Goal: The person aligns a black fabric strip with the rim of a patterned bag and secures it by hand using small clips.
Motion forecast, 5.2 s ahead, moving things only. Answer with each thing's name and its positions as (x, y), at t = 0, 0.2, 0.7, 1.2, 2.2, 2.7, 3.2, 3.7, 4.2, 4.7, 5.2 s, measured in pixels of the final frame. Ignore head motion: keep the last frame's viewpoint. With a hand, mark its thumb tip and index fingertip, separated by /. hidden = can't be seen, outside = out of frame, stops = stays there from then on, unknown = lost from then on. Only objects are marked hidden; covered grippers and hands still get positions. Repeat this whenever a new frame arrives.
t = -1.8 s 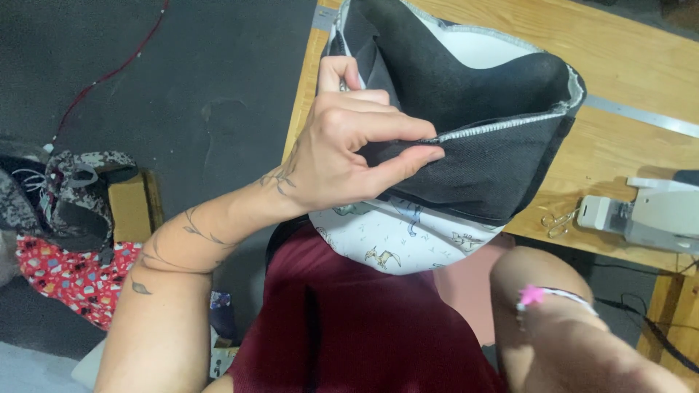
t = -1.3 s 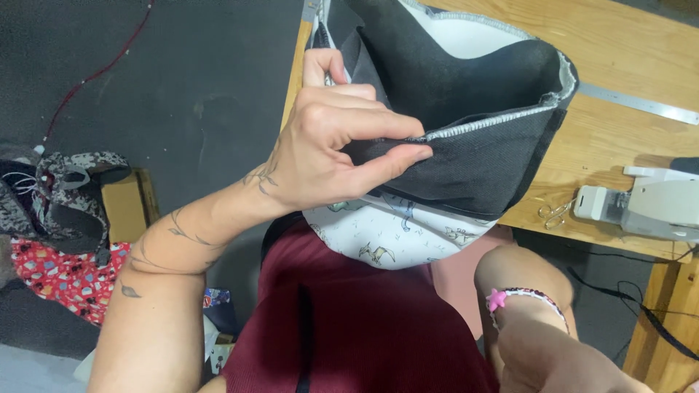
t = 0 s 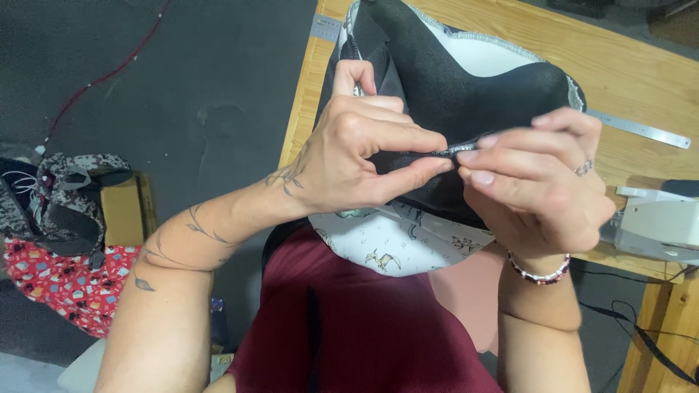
dinosaur-print bag with black top band: (437, 142) (439, 145) (440, 146) (447, 151) (445, 150) (455, 159) (447, 161) (457, 155) (455, 161) stops
left hand: (449, 159)/(447, 157) (455, 164)/(449, 161) (463, 162)/(460, 158) (457, 187)/(455, 173) (425, 172)/(411, 101) (379, 174)/(365, 106) (378, 145)/(379, 133) (403, 103)/(395, 110) (401, 150)/(389, 117) (397, 112)/(368, 112) (401, 163)/(405, 114)
right hand: (462, 166)/(474, 179) (476, 174)/(483, 175) (476, 154)/(482, 163) (476, 140)/(481, 143) (493, 139)/(511, 136) (572, 149)/(580, 145) (559, 139)/(574, 142) (574, 131)/(584, 130) (567, 139)/(577, 140) (565, 143)/(574, 147) (575, 144)/(581, 144)

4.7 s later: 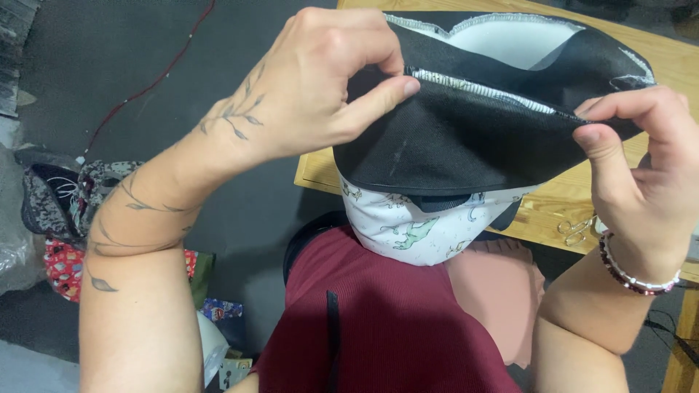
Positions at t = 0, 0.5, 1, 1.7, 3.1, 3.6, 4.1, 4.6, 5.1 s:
dinosaur-print bag with black top band: (470, 136) (472, 139) (469, 140) (480, 151) (471, 147) (470, 141) (465, 130) (457, 125) (459, 123)
left hand: (411, 82)/(384, 84) (415, 130)/(419, 85) (424, 116)/(420, 81) (438, 118)/(428, 106) (438, 91)/(437, 78) (427, 93)/(428, 92) (433, 94)/(432, 90) (419, 85)/(426, 73) (420, 79)/(428, 59)
right hand: (579, 116)/(590, 120) (591, 118)/(597, 118) (584, 116)/(591, 121) (550, 138)/(569, 138) (554, 124)/(562, 135) (551, 125)/(559, 131) (555, 125)/(559, 129) (543, 108)/(549, 113) (521, 126)/(535, 103)

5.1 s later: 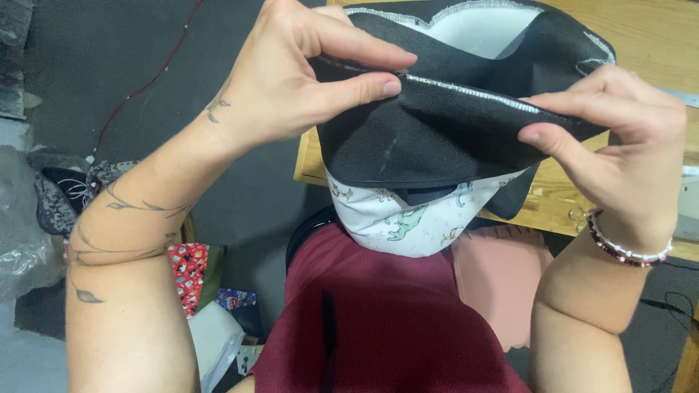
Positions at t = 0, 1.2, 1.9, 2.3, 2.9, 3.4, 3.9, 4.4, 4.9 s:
dinosaur-print bag with black top band: (448, 126) (366, 107) (385, 93) (393, 92) (403, 99) (404, 99) (400, 98) (395, 98) (400, 105)
small sewing pin: hidden (435, 145) (405, 146) (396, 143) (404, 144) (403, 141) (402, 137) (401, 134) (450, 111)
left hand: (399, 84)/(407, 61) (348, 97)/(288, 101) (374, 128)/(313, 143) (382, 130)/(328, 144) (394, 141)/(342, 152) (394, 154)/(331, 166) (395, 162)/(338, 170) (389, 149)/(349, 154) (365, 165)/(346, 112)
right hand: (519, 122)/(534, 97) (436, 159)/(441, 155) (421, 149)/(429, 145) (404, 149)/(410, 155) (405, 156)/(418, 138) (398, 125)/(405, 131) (398, 147)/(412, 147) (386, 168)/(397, 108) (426, 126)/(449, 116)

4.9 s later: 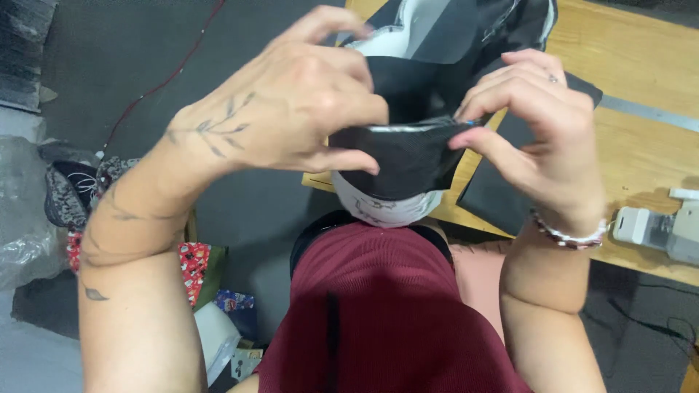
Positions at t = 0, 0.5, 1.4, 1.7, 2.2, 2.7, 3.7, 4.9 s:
dinosaur-print bag with black top band: (421, 115) (388, 134) (420, 137) (407, 151) (402, 160) (390, 160) (393, 159) (400, 158)
left hand: (383, 170)/(368, 119) (411, 160)/(426, 83) (372, 124)/outside (377, 124)/(375, 53) (382, 134)/(366, 102) (397, 99)/(350, 103) (382, 96)/(370, 86) (393, 94)/(393, 75)
right hand: (445, 136)/(467, 127) (476, 121)/(488, 90) (581, 1)/outside (500, 107)/(537, 86) (500, 126)/(542, 112) (501, 121)/(530, 94) (488, 127)/(509, 108) (497, 118)/(520, 102)

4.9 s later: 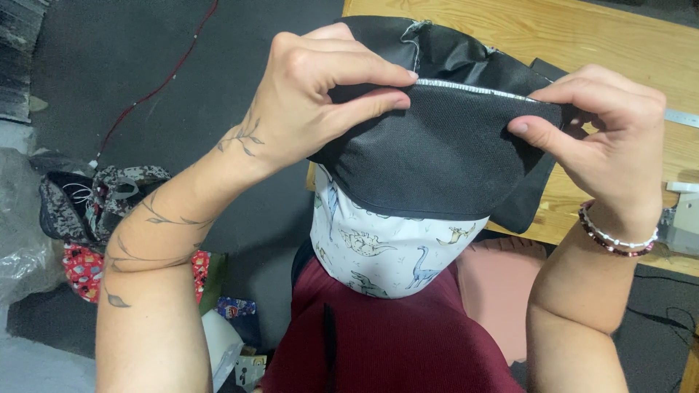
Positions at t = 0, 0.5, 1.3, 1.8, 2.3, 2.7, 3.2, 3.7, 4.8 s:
dinosaur-print bag with black top band: (415, 164) (414, 161) (421, 157) (421, 165) (415, 162) (393, 158) (374, 175) (362, 172) (385, 164)
left hand: (412, 101)/(412, 84) (413, 97)/(410, 84) (413, 70)/(405, 73) (405, 73)/(399, 75) (379, 70)/(373, 71) (347, 71)/(341, 68) (358, 87)/(349, 63) (365, 83)/(325, 80) (376, 87)/(299, 104)
right hand: (509, 121)/(531, 104) (507, 126)/(524, 97) (514, 107)/(531, 91) (520, 95)/(532, 87) (464, 164)/(454, 159) (452, 164)/(449, 160) (422, 83)/(407, 77) (394, 73)/(387, 72) (388, 90)/(390, 92)

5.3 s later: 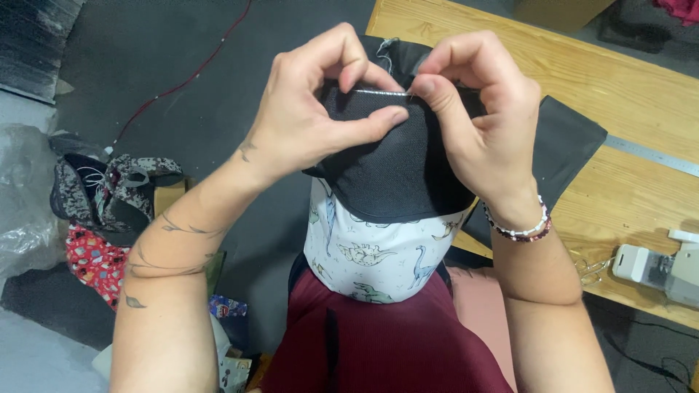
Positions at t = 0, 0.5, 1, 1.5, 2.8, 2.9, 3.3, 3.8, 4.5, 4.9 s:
dinosaur-print bag with black top band: (393, 175) (388, 175) (389, 175) (399, 73) (430, 152) (424, 154) (419, 171) (434, 162) (444, 180) (442, 171)
small sewing pin: (410, 92) (409, 94) (401, 120) (435, 140) hidden hidden hidden hidden hidden hidden
left hand: (404, 114)/(339, 93) (395, 125)/(331, 95) (394, 120)/(330, 99) (390, 157)/(362, 165) (343, 127)/(293, 62) (342, 124)/(290, 55) (330, 135)/(323, 97) (432, 147)/(432, 95) (446, 169)/(400, 156) (492, 50)/(486, 57)
right hand: (418, 72)/(430, 72) (413, 70)/(418, 78) (408, 97)/(417, 105) (458, 114)/(444, 129) (613, 126)/(611, 122) (593, 100)/(600, 110) (517, 162)/(556, 137) (502, 129)/(532, 112) (505, 165)/(533, 167) (594, 45)/(618, 65)

